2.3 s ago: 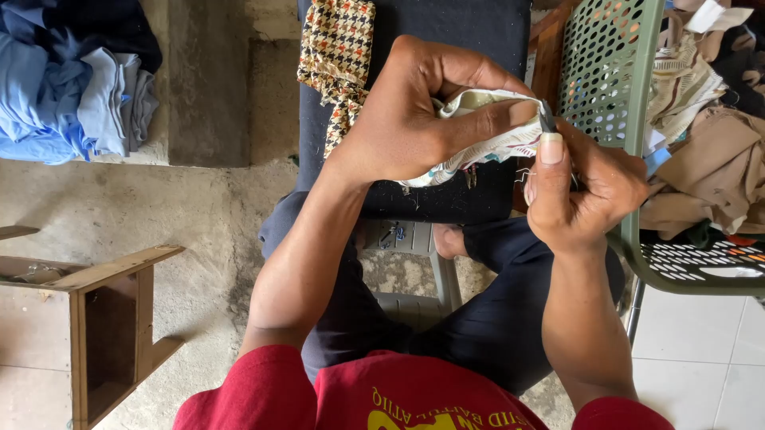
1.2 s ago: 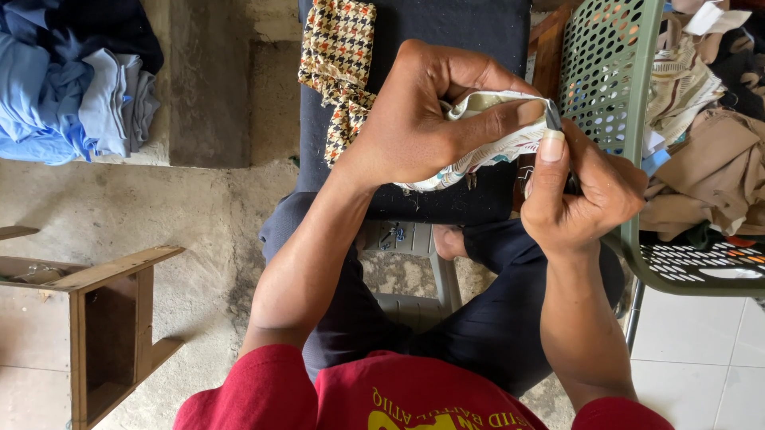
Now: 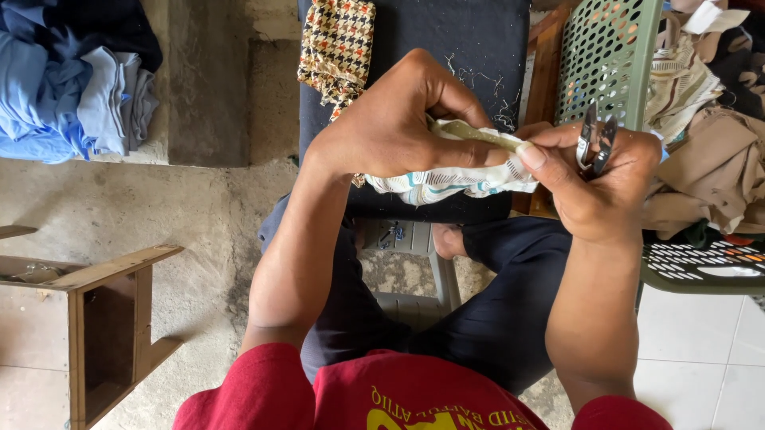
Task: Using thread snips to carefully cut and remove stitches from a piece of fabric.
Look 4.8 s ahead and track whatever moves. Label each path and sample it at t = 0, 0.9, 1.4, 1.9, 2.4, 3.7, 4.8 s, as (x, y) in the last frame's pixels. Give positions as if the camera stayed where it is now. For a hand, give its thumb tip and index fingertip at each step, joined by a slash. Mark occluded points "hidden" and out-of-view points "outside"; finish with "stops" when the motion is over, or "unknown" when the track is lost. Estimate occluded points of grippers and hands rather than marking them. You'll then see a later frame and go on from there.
white striped fabric piece: (466, 177) (484, 179) (483, 185) (479, 181) (479, 180) (477, 186) (464, 188)
metal thread snips: (594, 143) (547, 149) (539, 172) (538, 163) (535, 158) (535, 165) (532, 177)
left hand: (508, 159)/(487, 162) (503, 156)/(506, 151) (503, 167)/(513, 159) (507, 160)/(515, 152) (508, 154)/(513, 149) (507, 168)/(504, 166) (491, 175)/(495, 175)
right hand: (524, 145)/(523, 147) (559, 162)/(533, 140) (543, 179)/(527, 153) (531, 167)/(521, 142) (533, 160)/(521, 138) (525, 162)/(517, 152) (513, 178)/(511, 158)

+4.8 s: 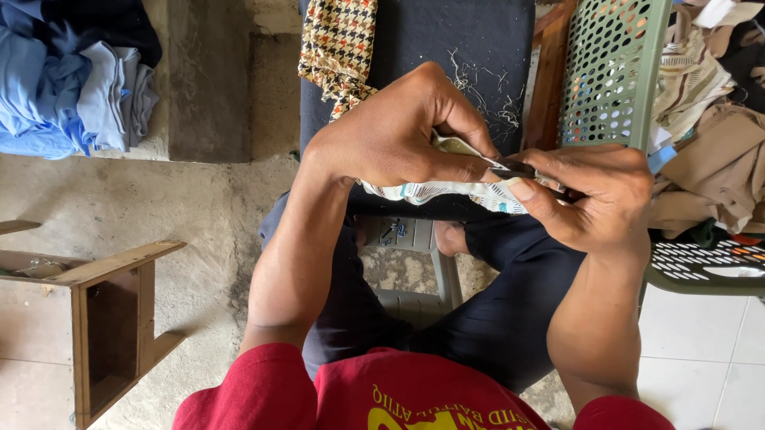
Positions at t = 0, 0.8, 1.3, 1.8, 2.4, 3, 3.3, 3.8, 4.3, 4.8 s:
left hand: (494, 176)/(497, 176) (498, 180)/(499, 175) (496, 180)/(501, 175) (496, 184)/(499, 179) (500, 180)/(494, 180) (493, 173)/(493, 176) (499, 177)/(493, 180) (500, 179)/(491, 181) (490, 173)/(481, 180) (502, 175)/(496, 177)

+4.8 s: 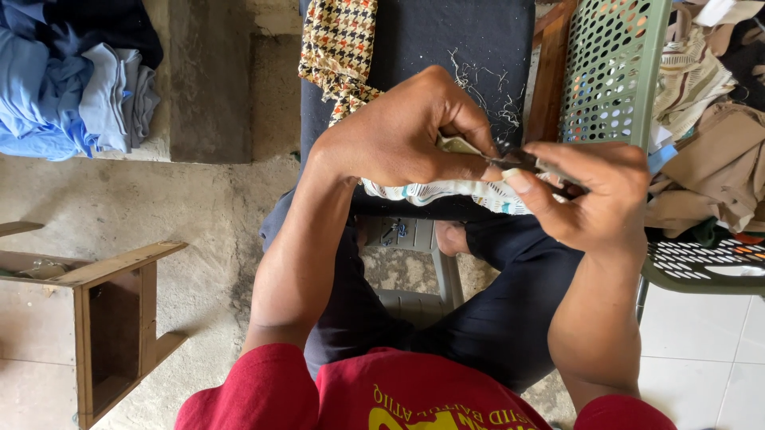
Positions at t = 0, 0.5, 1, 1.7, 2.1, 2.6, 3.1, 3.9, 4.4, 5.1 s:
white striped fabric piece: (464, 189) (467, 183) (486, 166) (474, 169) (490, 164) (504, 139) (481, 138) (470, 161) (463, 174) (460, 187)
metal thread snips: (538, 170) (549, 173) (615, 158) (568, 153) (610, 144) (693, 118) (623, 136) (568, 142) (564, 150) (552, 154)
left hand: (502, 174)/(496, 177) (507, 173)/(502, 170) (497, 149)/(487, 156) (526, 150)/(527, 152) (484, 167)/(487, 148) (472, 121)/(466, 120) (504, 105)/(490, 118) (519, 141)/(513, 147) (500, 141)/(499, 145) (486, 177)/(485, 163)
right hand: (515, 174)/(522, 152) (520, 180)/(530, 148) (562, 154)/(571, 169) (506, 175)/(513, 139) (567, 149)/(574, 155) (635, 131)/(680, 139) (573, 149)/(568, 132) (494, 158)/(529, 172) (508, 165)/(519, 163) (497, 163)/(490, 170)

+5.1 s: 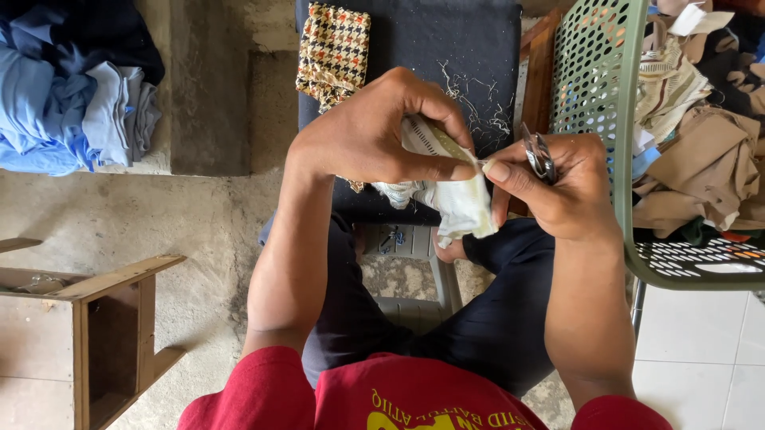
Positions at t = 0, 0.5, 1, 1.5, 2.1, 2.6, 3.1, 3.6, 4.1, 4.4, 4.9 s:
white striped fabric piece: (452, 189) (417, 178) (428, 173) (419, 169) (431, 177) (433, 175) (446, 155) (442, 130) (441, 138) (437, 142) (472, 149)
metal thread snips: (538, 155) (535, 147) (504, 162) (560, 141) (512, 149) (513, 148) (558, 143) (568, 137) (573, 135) (564, 149) (583, 135)
left hand: (475, 177)/(474, 164) (479, 169)/(466, 167) (478, 159)/(467, 156) (476, 157)/(473, 155) (481, 161)/(474, 156) (486, 174)/(467, 152) (448, 151)/(427, 141) (453, 84)/(421, 86) (464, 106)/(464, 71) (464, 135)/(466, 78) (502, 77)/(520, 49)
right hand: (486, 165)/(481, 172) (489, 147)/(488, 167) (458, 182)/(470, 181) (508, 134)/(505, 149) (469, 160)/(471, 161) (475, 150)/(488, 188) (512, 142)/(509, 148) (525, 130)/(534, 159) (530, 123)/(546, 165) (524, 135)/(542, 174) (535, 126)/(524, 140)

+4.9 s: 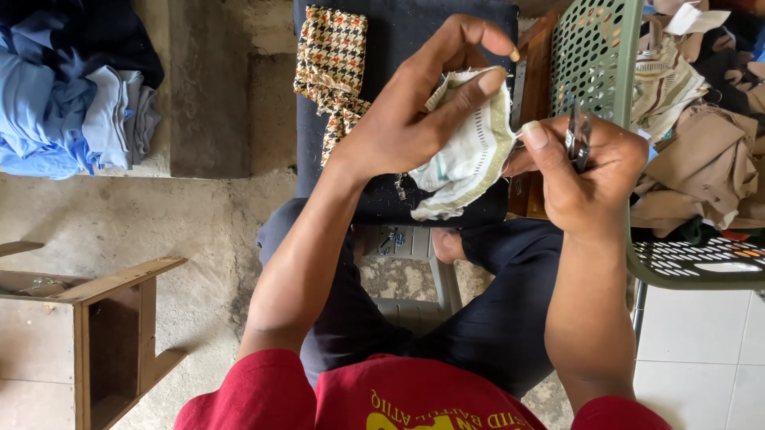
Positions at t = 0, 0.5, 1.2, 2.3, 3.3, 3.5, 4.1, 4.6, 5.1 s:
white striped fabric piece: (466, 149) (463, 134) (441, 132) (438, 146) (447, 139) (446, 140) (440, 155) (433, 166) (434, 172)
metal thread snips: (577, 135) (589, 130) (617, 121) (524, 163) (585, 134) (560, 139) (519, 156) (524, 171) (533, 179)
left hand: (494, 77)/(512, 49) (505, 149)/(513, 69) (476, 145)/(489, 91) (466, 163)/(492, 112) (474, 161)/(393, 128) (477, 163)/(472, 151) (463, 173)/(449, 177) (460, 193)/(435, 190) (452, 203)/(408, 192)
right hand: (530, 126)/(519, 140) (543, 116)/(533, 128) (568, 100)/(547, 136) (481, 155)/(484, 167) (537, 120)/(527, 151) (520, 150)/(533, 98) (467, 168)/(472, 164) (480, 181)/(486, 187) (493, 181)/(497, 190)

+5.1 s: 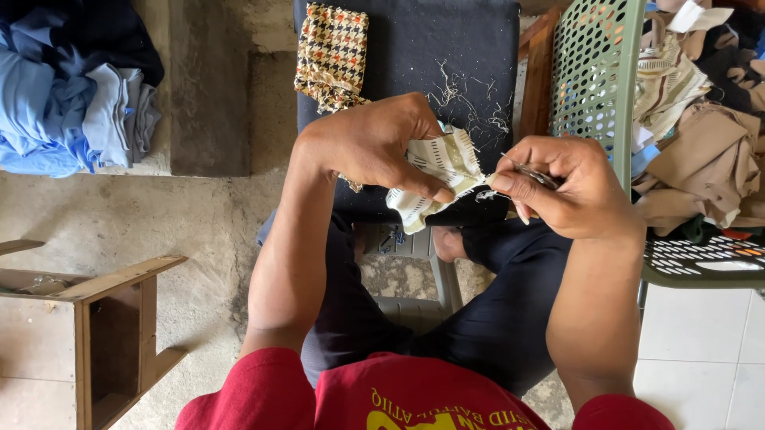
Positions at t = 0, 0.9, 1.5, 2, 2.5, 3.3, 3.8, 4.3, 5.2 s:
white striped fabric piece: (436, 170) (437, 162) (441, 161) (441, 157) (436, 170) (446, 145) (447, 161) (443, 164) (440, 158)
metal thread snips: (535, 177) (537, 154) (546, 149) (555, 133) (541, 149) (554, 141) (554, 140) (559, 134) (557, 142)
left hand: (454, 201)/(410, 190) (476, 175)/(452, 180) (477, 182)/(450, 183) (482, 171)/(473, 175) (481, 173)/(410, 163) (491, 136)/(441, 152) (487, 155)/(487, 163) (480, 175)/(429, 174) (481, 178)/(457, 182)
right hand: (496, 179)/(499, 188) (485, 175)/(493, 165) (503, 146)/(505, 163) (523, 138)/(505, 121) (494, 147)/(499, 168) (498, 161)/(504, 142) (495, 154)/(503, 140) (516, 126)/(514, 147) (514, 148)/(509, 165)

